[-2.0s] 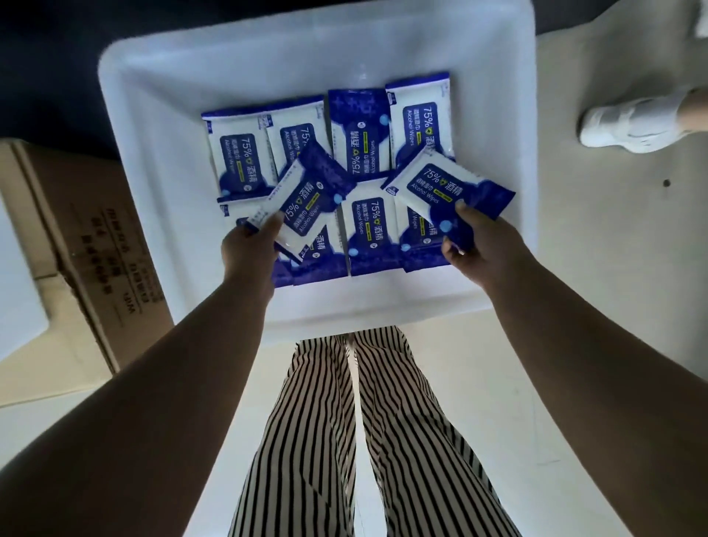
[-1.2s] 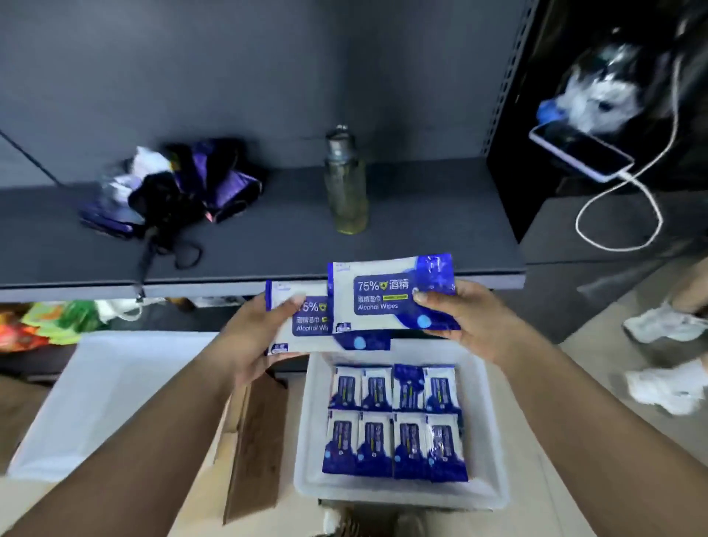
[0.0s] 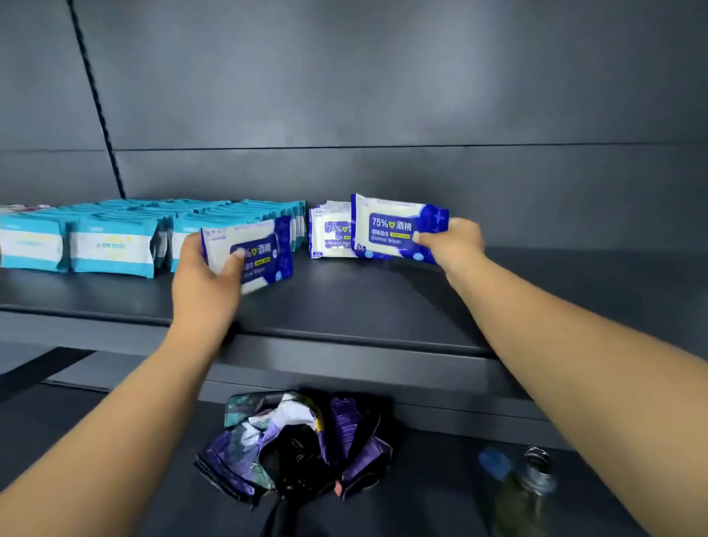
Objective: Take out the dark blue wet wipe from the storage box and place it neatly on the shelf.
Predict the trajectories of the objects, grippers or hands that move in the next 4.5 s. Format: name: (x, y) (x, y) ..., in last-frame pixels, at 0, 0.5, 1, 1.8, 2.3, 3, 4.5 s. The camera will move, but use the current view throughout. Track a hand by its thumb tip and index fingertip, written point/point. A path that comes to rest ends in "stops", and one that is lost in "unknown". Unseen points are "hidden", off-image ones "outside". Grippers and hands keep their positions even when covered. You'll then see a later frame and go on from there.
dark blue alcohol wipes pack: (398, 229) (360, 237) (352, 234) hidden hidden hidden hidden
dark blue alcohol wipes pack: (250, 255) (242, 256) (253, 254) (325, 234) (348, 236) (348, 241) (348, 241)
left hand: (235, 242)/(219, 229) (227, 250)/(214, 245) (242, 247)/(226, 241) (279, 271)/(273, 239) (277, 271)/(293, 291) (276, 265)/(299, 294) outside
right hand: (411, 231)/(421, 226) (370, 241)/(380, 234) (363, 239)/(381, 233) (348, 229)/(348, 222) (359, 237)/(373, 234) (383, 247)/(393, 251) outside

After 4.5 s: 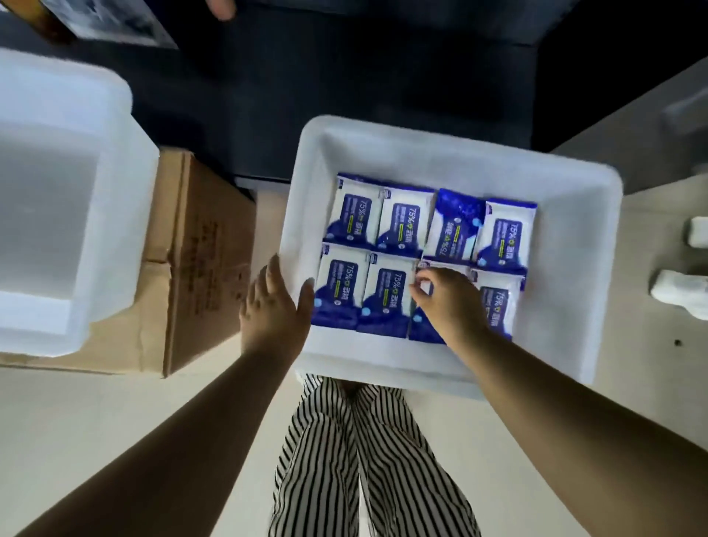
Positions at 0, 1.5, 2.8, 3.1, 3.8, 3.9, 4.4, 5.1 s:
dark blue alcohol wipes pack: (388, 293) (498, 296) hidden hidden hidden hidden hidden hidden
left hand: (310, 275)/(269, 244) (346, 279)/(333, 255) unknown
right hand: (408, 277)/(415, 269) (505, 302)/(517, 297) unknown

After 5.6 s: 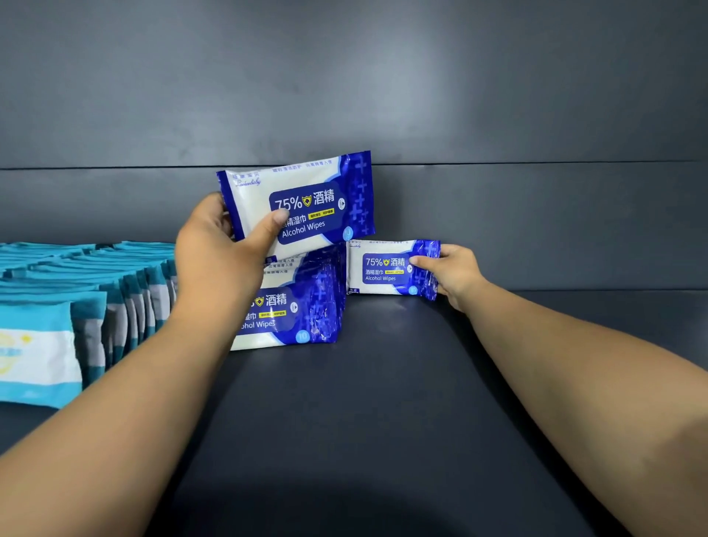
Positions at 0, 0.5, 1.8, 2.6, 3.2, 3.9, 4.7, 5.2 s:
dark blue alcohol wipes pack: (299, 207) (333, 224) (394, 268) (387, 272) stops
left hand: (285, 201)/(266, 194) (315, 217)/(296, 209) (417, 379)/(399, 346) (626, 472)/(581, 433) unknown
right hand: (408, 260)/(415, 255) (399, 166)/(391, 192) (400, 259)/(415, 240) (650, 440)/(601, 359) outside outside outside outside

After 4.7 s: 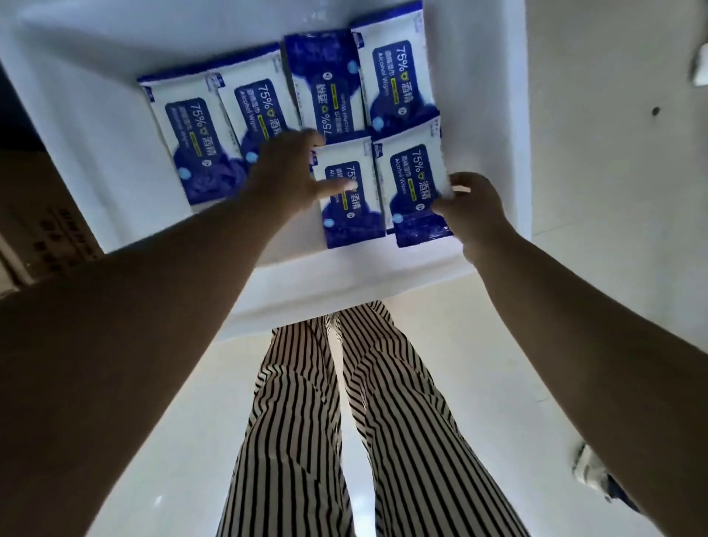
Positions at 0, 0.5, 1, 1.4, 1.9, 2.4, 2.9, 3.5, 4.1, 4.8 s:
dark blue alcohol wipes pack: (414, 180) (459, 155) hidden hidden hidden hidden hidden hidden hidden hidden
left hand: (352, 183)/(321, 141) (345, 187)/(316, 197) unknown
right hand: (427, 198)/(437, 177) (469, 161)/(472, 158) unknown

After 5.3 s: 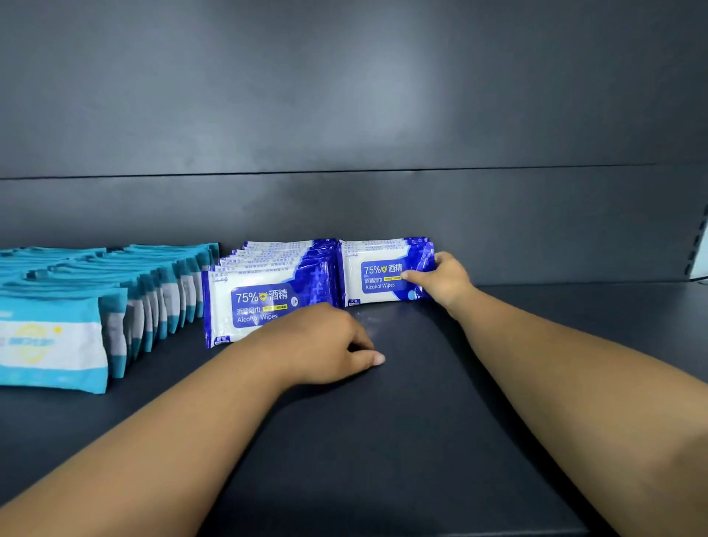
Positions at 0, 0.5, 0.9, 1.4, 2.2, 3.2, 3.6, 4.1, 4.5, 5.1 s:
left hand: (384, 351)/(378, 351) (417, 344)/(393, 341) outside outside outside outside outside outside outside unknown
right hand: (401, 272)/(420, 262) (487, 302)/(479, 265) outside outside outside outside outside outside outside unknown

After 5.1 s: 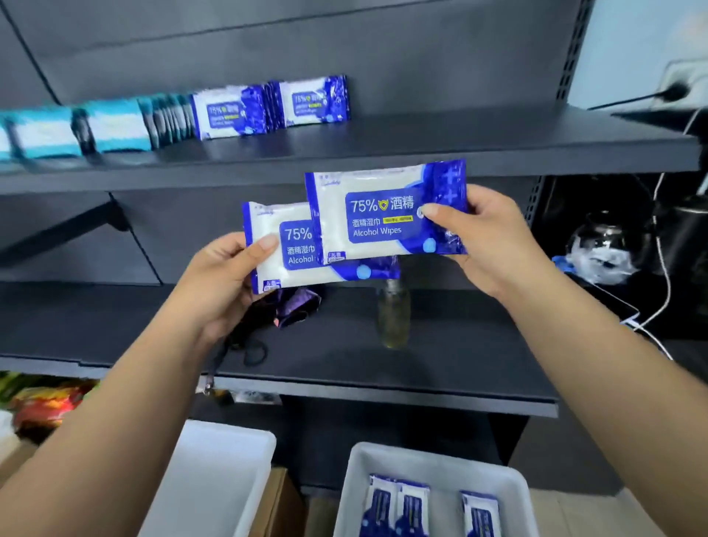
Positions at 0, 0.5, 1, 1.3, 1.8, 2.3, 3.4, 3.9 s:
dark blue alcohol wipes pack: (387, 211) (301, 33) (307, 89) (313, 103) (294, 95) hidden hidden hidden
dark blue alcohol wipes pack: (315, 246) (238, 92) (213, 47) (218, 48) (240, 56) (298, 95) (291, 72) hidden
left hand: (280, 240)/(285, 245) (205, 89)/(204, 82) (191, 47)/(190, 46) (197, 45)/(193, 43) (222, 59)/(218, 56) (258, 112)/(263, 109) (331, 162)/(323, 171) (393, 394)/(384, 399)
right hand: (419, 205)/(417, 195) (331, 36)/(326, 20) (319, 85)/(324, 80) (322, 97)/(334, 95) (293, 44)/(299, 52) (318, 98)/(321, 91) (362, 135)/(375, 137) (434, 399)/(439, 393)

